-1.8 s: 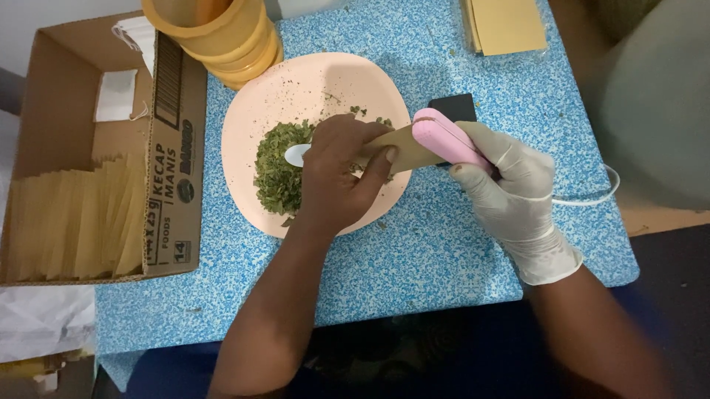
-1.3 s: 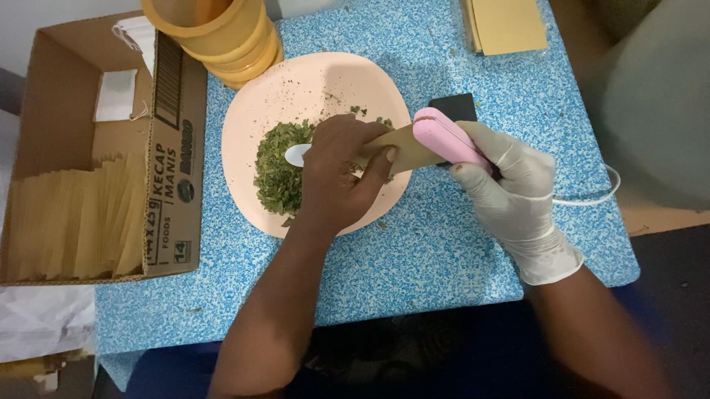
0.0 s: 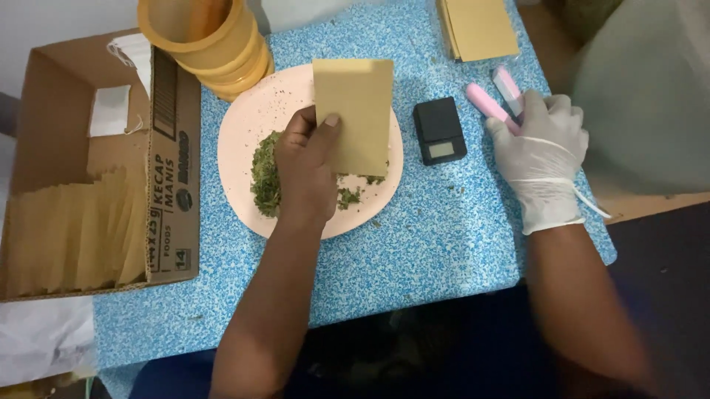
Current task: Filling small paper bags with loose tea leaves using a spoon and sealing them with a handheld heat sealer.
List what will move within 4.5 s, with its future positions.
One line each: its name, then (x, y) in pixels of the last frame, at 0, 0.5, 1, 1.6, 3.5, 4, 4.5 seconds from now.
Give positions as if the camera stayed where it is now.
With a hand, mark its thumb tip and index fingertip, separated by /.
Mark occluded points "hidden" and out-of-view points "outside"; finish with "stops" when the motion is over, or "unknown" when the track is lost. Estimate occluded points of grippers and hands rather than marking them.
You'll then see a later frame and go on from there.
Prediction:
pink handheld heat sealer: (513, 117) (515, 132) (515, 132) (515, 132) hidden hidden hidden
brown paper pouch: (354, 116) (336, 103) (307, 108) (337, 126) (13, 216) (9, 229) (5, 246)
left hand: (334, 118)/(335, 107) (313, 110)/(319, 106) (279, 103)/(281, 96) (282, 117)/(273, 86) outside outside outside
right hand: (493, 121)/(522, 115) (417, 126)/(430, 97) (327, 127)/(330, 85) (372, 118)/(378, 78) (37, 134)/(51, 123) (31, 158)/(51, 149) (4, 186)/(4, 182)

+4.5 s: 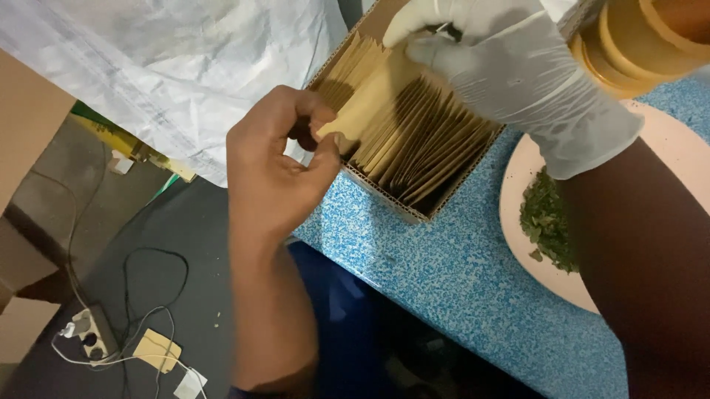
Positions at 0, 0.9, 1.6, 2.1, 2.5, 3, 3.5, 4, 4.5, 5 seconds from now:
stack of brown paper pouches: (406, 131) (406, 131) (382, 121) stops
left hand: (327, 137)/(326, 132) (335, 145)/(363, 105) (340, 140)/(368, 112) (348, 135)/(375, 119) (362, 136)/(374, 129) (355, 132)/(361, 137) (357, 133)/(359, 139) (366, 141)/(364, 148) (360, 137)/(368, 125) (358, 124)/(361, 108)
right hand: (408, 39)/(402, 31) (408, 48)/(388, 39) (398, 143)/(379, 80) (404, 161)/(386, 93) (408, 186)/(388, 102) (401, 167)/(384, 97) (406, 168)/(386, 96) (405, 180)/(388, 101) (403, 186)/(387, 99) (405, 172)/(388, 87)

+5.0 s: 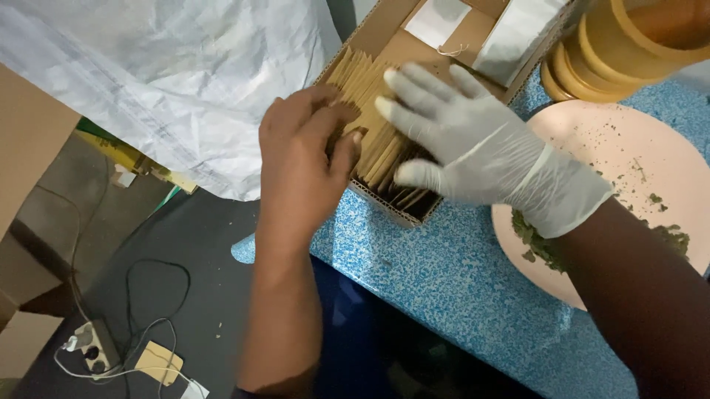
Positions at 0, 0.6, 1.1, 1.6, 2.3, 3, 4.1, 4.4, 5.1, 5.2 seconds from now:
stack of brown paper pouches: (375, 129) (393, 126) (393, 129) (396, 133) (397, 132) (394, 132) (385, 120) stops
left hand: (351, 131)/(353, 116) (337, 107)/(330, 77) (344, 112)/(336, 81) (355, 116)/(343, 83) (357, 113)/(342, 85) (356, 112)/(343, 87) (424, 184)/(430, 159) (419, 184)/(429, 167) (408, 176)/(424, 157) (408, 176)/(422, 159)
right hand: (396, 175)/(379, 95) (384, 19)/(362, 29) (377, 2)/(379, 43) (405, 54)/(417, 71) (409, 83)/(417, 76) (406, 115)/(456, 124) (441, 251)/(427, 190) (447, 246)/(435, 197) (416, 224)/(419, 193) (416, 225)/(418, 195)

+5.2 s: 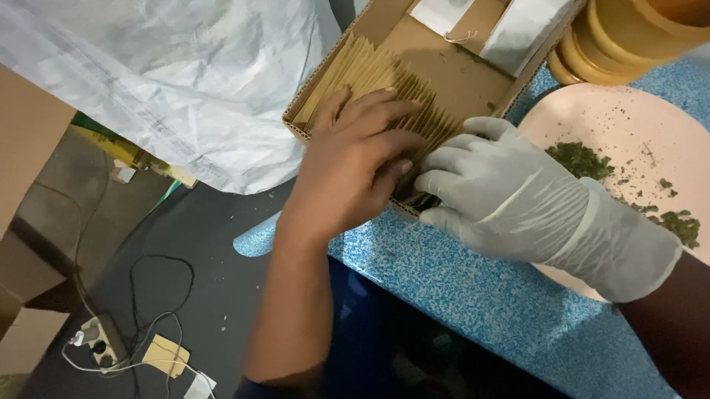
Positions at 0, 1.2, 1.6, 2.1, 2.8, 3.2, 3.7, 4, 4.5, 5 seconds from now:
stack of brown paper pouches: (380, 111) (387, 114) (386, 112) (387, 113) (388, 113) (388, 113) (395, 121) (400, 124) (391, 128) (390, 130)
left hand: (409, 166)/(424, 148) (415, 170)/(425, 150) (418, 175)/(421, 149) (438, 179)/(426, 137) (448, 178)/(427, 113) (449, 174)/(427, 117) (399, 118)/(408, 102) (331, 96)/(336, 61) (309, 86)/(310, 56) (308, 88)/(318, 63)
right hand: (418, 216)/(420, 185) (470, 156)/(456, 102) (435, 211)/(433, 116) (432, 90)/(438, 49) (396, 73)/(393, 61) (392, 76)/(401, 69) (393, 56)/(411, 88) (396, 52)/(401, 46) (366, 29)/(366, 77) (362, 32)/(356, 80)

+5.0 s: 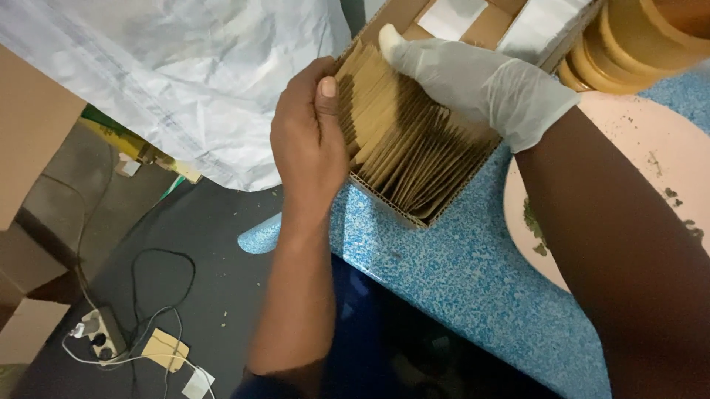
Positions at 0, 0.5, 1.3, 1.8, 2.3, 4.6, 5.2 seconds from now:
stack of brown paper pouches: (399, 131) (417, 143) stops
white drawstring tea bag: hidden hidden hidden hidden hidden (670, 88) outside
left hand: (323, 86)/(331, 62) (334, 84)/(330, 59) (380, 47)/(374, 29) unknown
right hand: (377, 33)/(368, 80) outside/(504, 27) unknown

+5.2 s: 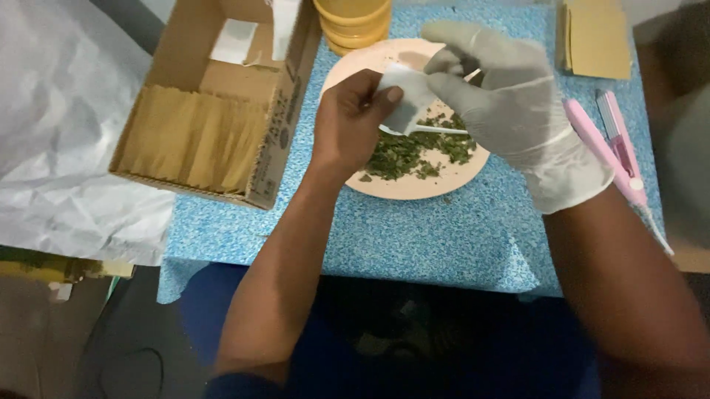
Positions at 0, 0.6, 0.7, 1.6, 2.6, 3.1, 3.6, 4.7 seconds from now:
white drawstring tea bag: (405, 98) (455, 125) (451, 131) (440, 164) (448, 167) (443, 171) (446, 174) (437, 172)
left hand: (397, 88)/(390, 106) (436, 118)/(427, 130) (434, 124)/(426, 132) (430, 153)/(430, 144) (453, 166)/(448, 141) (447, 166)/(443, 142) (450, 169)/(448, 142) (428, 148)/(427, 145)
right hand: (442, 71)/(431, 29) (484, 146)/(492, 114) (494, 151)/(503, 117) (489, 167)/(485, 150) (470, 162)/(473, 153) (487, 166)/(480, 149) (477, 161)/(487, 134) (460, 160)/(476, 144)

